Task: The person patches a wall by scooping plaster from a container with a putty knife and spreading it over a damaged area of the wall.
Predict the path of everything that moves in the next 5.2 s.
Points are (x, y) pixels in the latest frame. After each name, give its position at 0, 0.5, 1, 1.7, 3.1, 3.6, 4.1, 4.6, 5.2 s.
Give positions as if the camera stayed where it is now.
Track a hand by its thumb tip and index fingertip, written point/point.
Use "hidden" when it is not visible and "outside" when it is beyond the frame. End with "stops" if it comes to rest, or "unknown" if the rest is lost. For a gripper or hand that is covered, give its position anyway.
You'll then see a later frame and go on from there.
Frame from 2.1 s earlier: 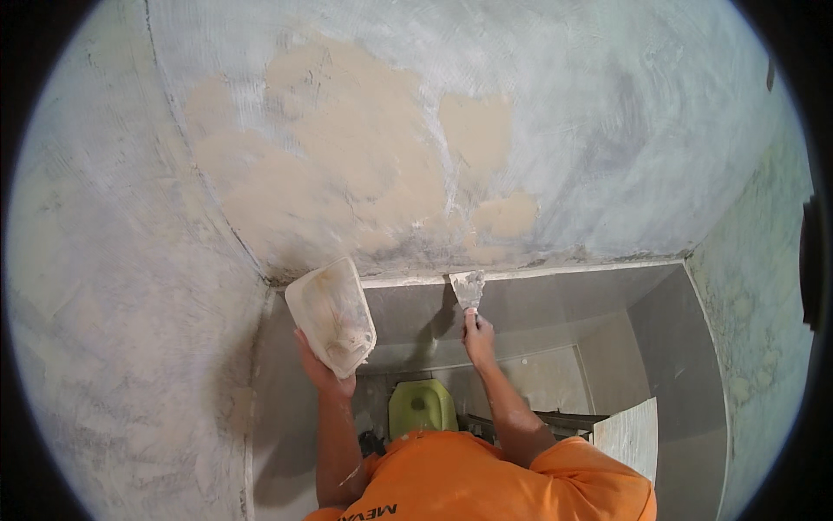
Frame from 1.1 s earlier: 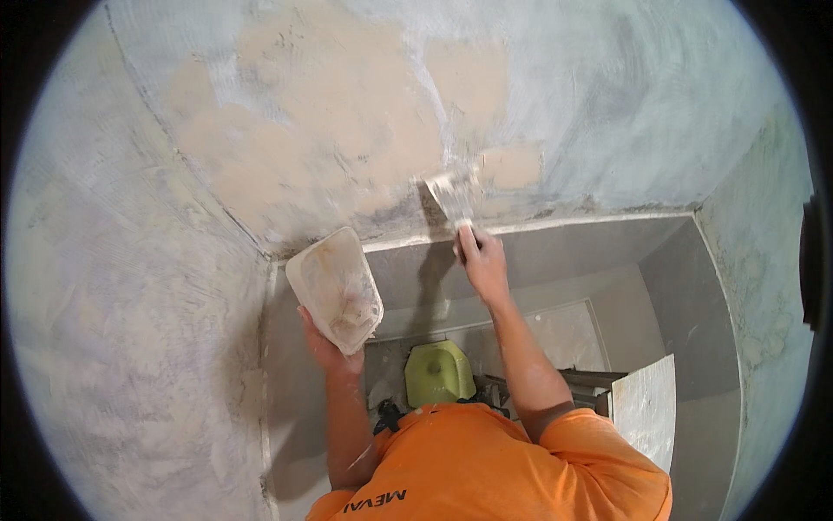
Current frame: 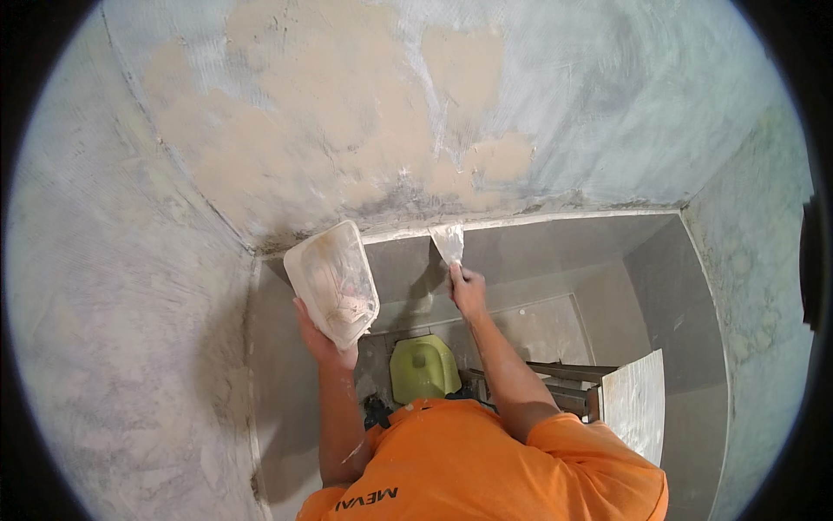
translucent plastic plaster container: (332, 283) (336, 284) (336, 283) (335, 282) (323, 293) (331, 297) (350, 294) (363, 290) (353, 295)
putty knife with black and red handle: (452, 258) (457, 210) (458, 194) (483, 208) (460, 258) (480, 271) (468, 294) (530, 223) (528, 216)
left hand: (294, 300)/(314, 276) (299, 302)/(320, 277) (297, 300)/(322, 277) (298, 301)/(319, 276) (287, 310)/(310, 286) (295, 317)/(314, 292) (315, 310)/(336, 286) (323, 302)/(346, 279) (318, 310)/(339, 287)
right hand: (451, 262)/(448, 281) (456, 215)/(447, 235) (462, 202)/(445, 227) (482, 216)/(473, 241) (463, 264)/(460, 287) (481, 278)/(479, 300) (472, 293)/(468, 310) (536, 232)/(525, 249) (534, 219)/(537, 236)

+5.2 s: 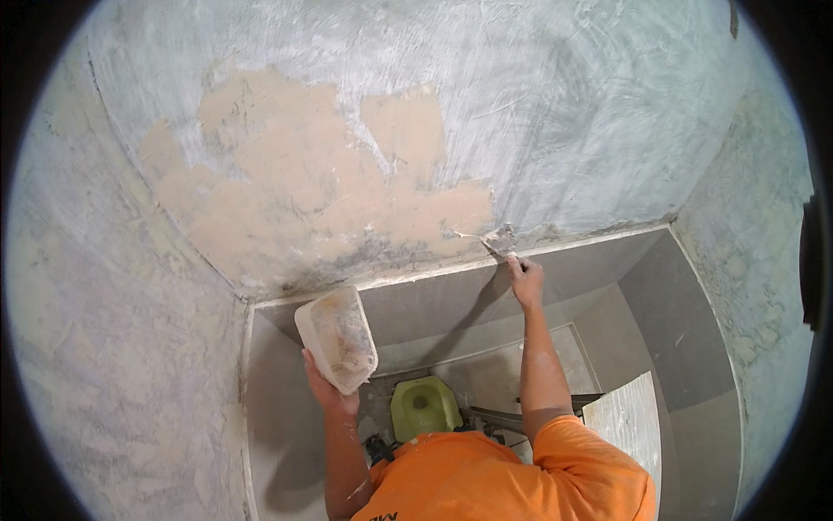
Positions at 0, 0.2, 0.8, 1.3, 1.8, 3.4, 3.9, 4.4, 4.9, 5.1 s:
translucent plastic plaster container: (337, 339) (338, 338) (326, 339) (337, 326) (323, 332) (307, 334) (298, 340) (296, 338) (273, 345) (280, 340)
putty knife with black and red handle: (505, 254) (518, 269) (521, 250) (453, 247) (536, 267) (438, 310) (450, 236) (436, 270) (369, 298) (398, 298)
left hand: (305, 352)/(325, 332) (305, 352)/(325, 331) (294, 357)/(312, 337) (303, 338)/(325, 319) (291, 348)/(309, 327) (272, 351)/(293, 329) (270, 357)/(288, 336) (266, 355)/(284, 334) (243, 364)/(260, 342) (250, 358)/(267, 336)
right hand: (511, 256)/(516, 272) (518, 278)/(519, 290) (528, 253)/(537, 254) (460, 251)/(477, 245) (540, 274)/(547, 284) (440, 309)/(431, 323) (456, 240)/(438, 252) (438, 276)/(427, 292) (373, 301)/(361, 318) (403, 300)/(391, 314)

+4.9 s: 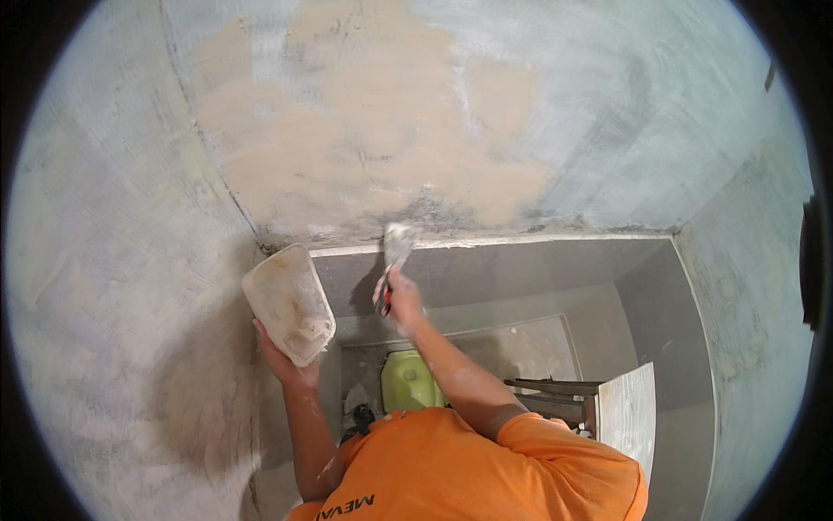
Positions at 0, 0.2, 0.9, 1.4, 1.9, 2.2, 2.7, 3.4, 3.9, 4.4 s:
translucent plastic plaster container: (289, 303) (297, 299) (296, 306) (294, 297) (294, 295) (299, 290) (308, 293) (319, 278) (305, 261) (358, 283)
putty knife with black and red handle: (394, 260) (426, 263) (380, 283) (432, 250) (438, 211) (439, 282) (434, 217) (425, 283) (418, 346) (395, 330)
left hand: (254, 324)/(272, 300) (263, 318)/(282, 293) (264, 326)/(283, 301) (257, 318)/(277, 292) (256, 312)/(281, 288) (261, 304)/(288, 282) (270, 305)/(298, 285) (274, 296)/(304, 268) (267, 294)/(292, 259) (303, 305)/(328, 275)
right hand: (398, 264)/(383, 281) (431, 265)/(416, 279) (389, 283)/(375, 300) (432, 250)/(430, 273) (439, 220)/(426, 243) (442, 282)/(433, 304) (432, 224)/(425, 249) (424, 307)/(421, 320) (424, 362)/(435, 372) (421, 358)/(420, 328)

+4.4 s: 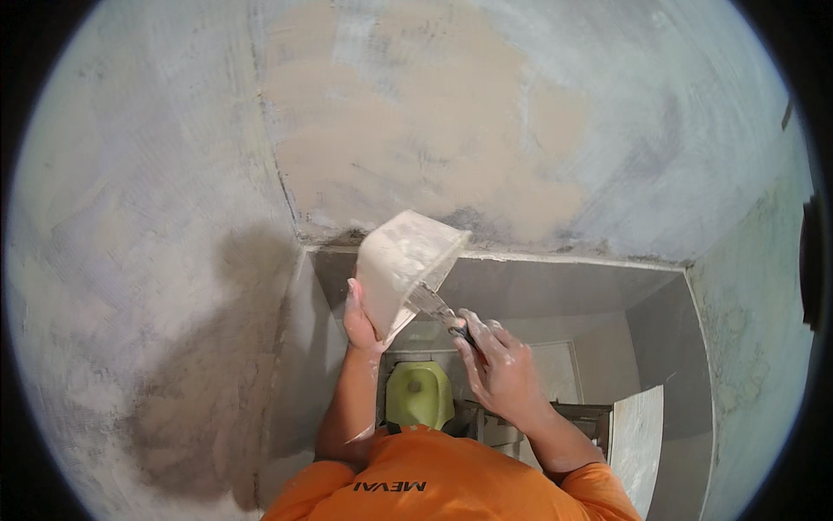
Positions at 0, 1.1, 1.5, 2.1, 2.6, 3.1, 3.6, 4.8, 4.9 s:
translucent plastic plaster container: (405, 268) (390, 259) (370, 247) (408, 273) (450, 249) (518, 214) (493, 199) (540, 175) (536, 180)
putty knife with black and red handle: (442, 314) (450, 308) (460, 343) (435, 309) (466, 321) (645, 184) (623, 155) (594, 163) (595, 163)
left hand: (346, 281)/(375, 257) (351, 275)/(376, 253) (329, 270)/(354, 243) (360, 278)/(390, 259) (411, 251)/(432, 245) (473, 211)/(497, 200) (455, 198)/(474, 185) (499, 182)/(530, 171) (495, 186)/(526, 173)
right hand: (464, 345)/(468, 314) (468, 330)/(466, 305) (479, 358)/(479, 331) (449, 342)/(453, 316) (483, 327)/(462, 334) (631, 201)/(628, 188) (608, 174)/(629, 165) (628, 176)/(609, 174) (631, 182)/(612, 181)

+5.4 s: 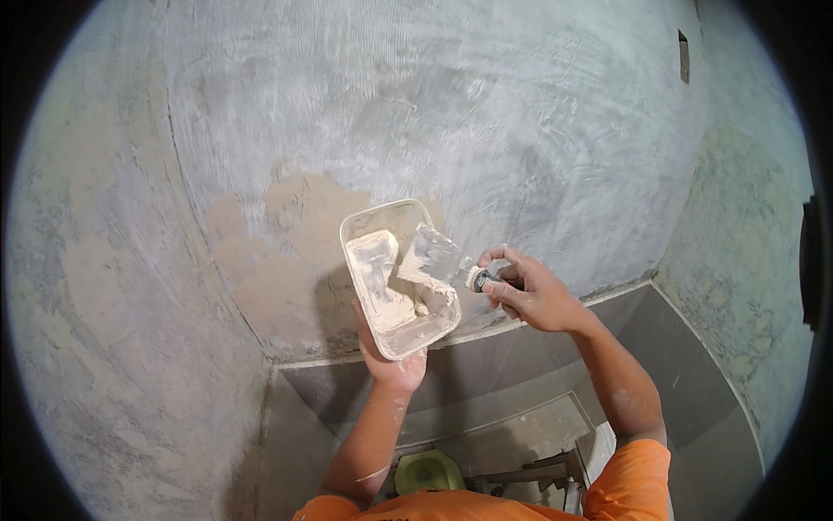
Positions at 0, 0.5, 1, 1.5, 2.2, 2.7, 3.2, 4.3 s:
translucent plastic plaster container: (398, 280) (383, 291) (379, 289) (399, 288) (390, 301) (406, 279) (400, 264) (340, 287)
putty knife with black and red handle: (456, 271) (453, 301) (452, 306) (435, 307) (400, 346) (432, 334) (518, 204) (504, 188)
left hand: (356, 315)/(386, 287) (336, 310)/(363, 282) (335, 313)/(360, 281) (354, 308)/(378, 279) (359, 310)/(389, 286) (361, 292)/(393, 272) (352, 285)/(382, 259) (294, 311)/(325, 283)
right hand: (488, 288)/(485, 269) (491, 321)/(480, 289) (478, 336)/(474, 299) (465, 333)/(461, 302) (435, 387)/(431, 350) (441, 344)/(436, 351) (523, 227)/(503, 229) (502, 208)/(516, 185)

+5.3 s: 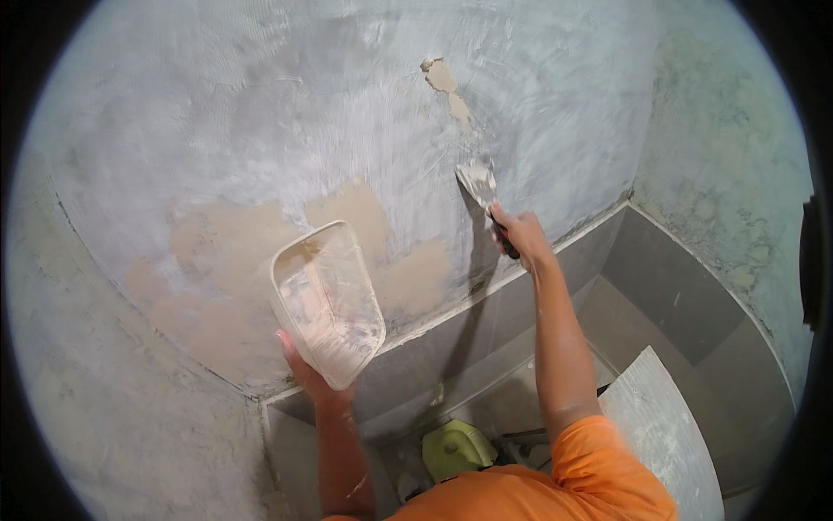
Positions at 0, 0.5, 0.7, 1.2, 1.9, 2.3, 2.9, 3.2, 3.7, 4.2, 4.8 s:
translucent plastic plaster container: (328, 302) (350, 296) (338, 310) (340, 298) (339, 293) (347, 283) (335, 296) (337, 295) (334, 303) (322, 322) (325, 324)
putty knife with black and red handle: (487, 203) (440, 104) (465, 152) (487, 215) (448, 139) (457, 213) (455, 237) (467, 124) (448, 246) (446, 190) (454, 177)
left hand: (276, 340)/(303, 303) (292, 324)/(325, 293) (292, 339)/(319, 310) (300, 326)/(319, 297) (289, 322)/(321, 293) (292, 311)/(319, 278) (284, 327)/(315, 295) (287, 322)/(320, 294) (287, 334)/(316, 302) (282, 354)/(309, 320) (286, 356)/(311, 324)
right hand: (489, 203)/(490, 228) (445, 103)/(440, 131) (470, 156)/(469, 182) (484, 233)/(491, 230) (458, 194)/(450, 151) (465, 248)/(458, 205) (460, 260)/(462, 233) (472, 168)/(471, 129) (457, 284)/(452, 244) (443, 222)/(447, 202) (457, 205)/(456, 179)

